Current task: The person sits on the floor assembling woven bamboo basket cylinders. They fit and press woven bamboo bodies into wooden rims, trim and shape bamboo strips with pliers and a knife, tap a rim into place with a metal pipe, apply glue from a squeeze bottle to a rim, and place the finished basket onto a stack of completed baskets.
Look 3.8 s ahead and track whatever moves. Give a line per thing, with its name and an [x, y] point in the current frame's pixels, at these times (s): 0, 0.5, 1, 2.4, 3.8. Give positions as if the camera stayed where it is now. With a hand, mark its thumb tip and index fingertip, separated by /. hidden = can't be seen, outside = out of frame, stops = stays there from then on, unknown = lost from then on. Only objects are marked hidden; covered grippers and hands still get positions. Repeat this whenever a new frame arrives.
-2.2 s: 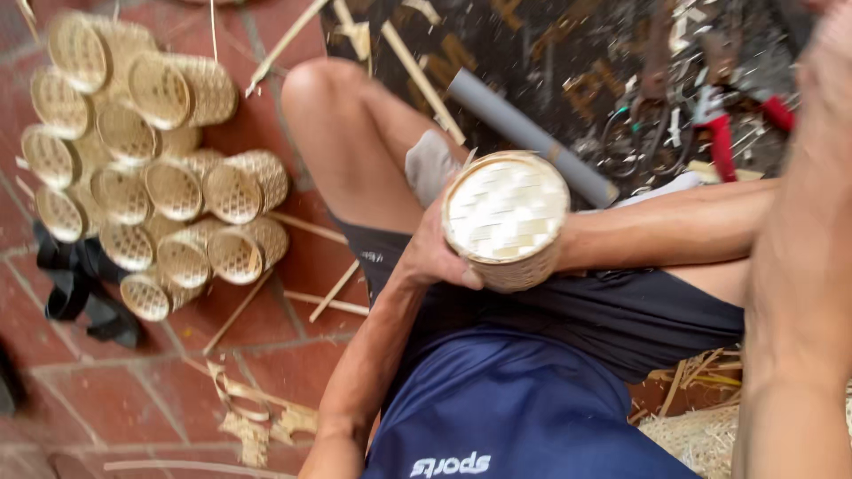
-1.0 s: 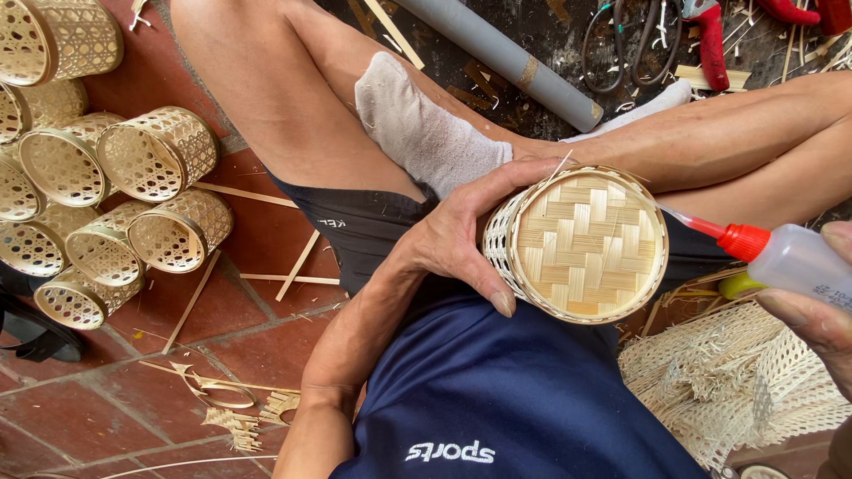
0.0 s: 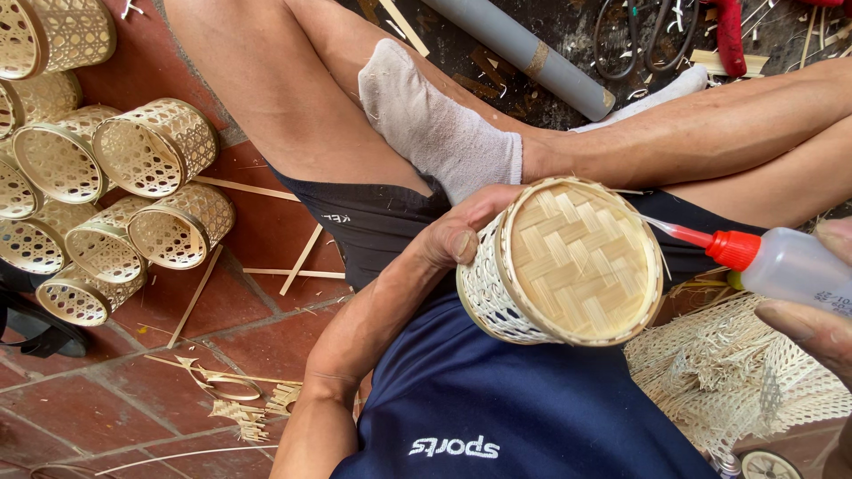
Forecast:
woven bamboo basket cylinder: [562, 263] [555, 268] [549, 282] [526, 198] [552, 288]
glue squeeze bottle with red cap: [785, 265] [789, 282] [771, 282] [796, 310] hidden
left hand: [459, 250]/[564, 207] [456, 240]/[560, 215] [460, 243]/[551, 235] [513, 225]/[459, 209] [466, 234]/[551, 227]
right hand: [781, 300]/[801, 266] [760, 324]/[781, 281] [754, 330]/[787, 273] [732, 336]/[756, 292] unknown

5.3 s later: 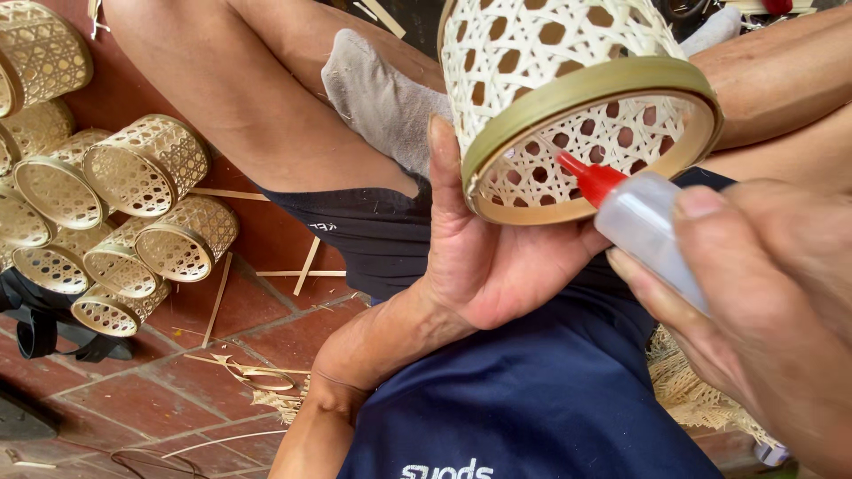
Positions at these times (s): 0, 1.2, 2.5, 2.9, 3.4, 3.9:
woven bamboo basket cylinder: [572, 93] [574, 107] [539, 48] [544, 22] [558, 38] [545, 31]
glue squeeze bottle with red cap: [650, 229] [696, 150] [628, 123] [652, 132] [655, 87] [668, 134]
left hand: [423, 131]/[580, 117] [436, 131]/[587, 124] [453, 119]/[551, 56] [459, 88]/[568, 8] [467, 84]/[584, 9] [450, 91]/[565, 7]
right hand: [677, 246]/[702, 190] [622, 184]/[723, 91] [604, 123]/[673, 105] [613, 125]/[689, 95] [624, 90]/[704, 63] [623, 127]/[714, 92]

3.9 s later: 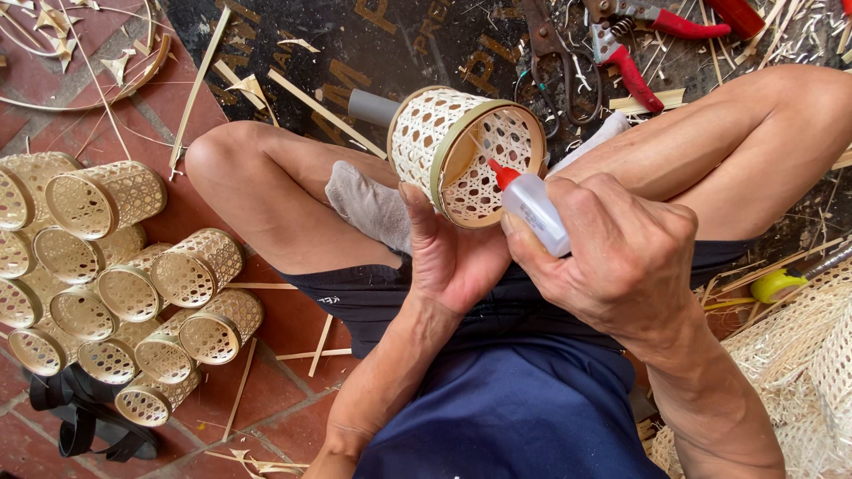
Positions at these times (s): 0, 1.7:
woven bamboo basket cylinder: [466, 156] [105, 47]
left hand: [404, 197]/[484, 138] [16, 87]/[118, 24]

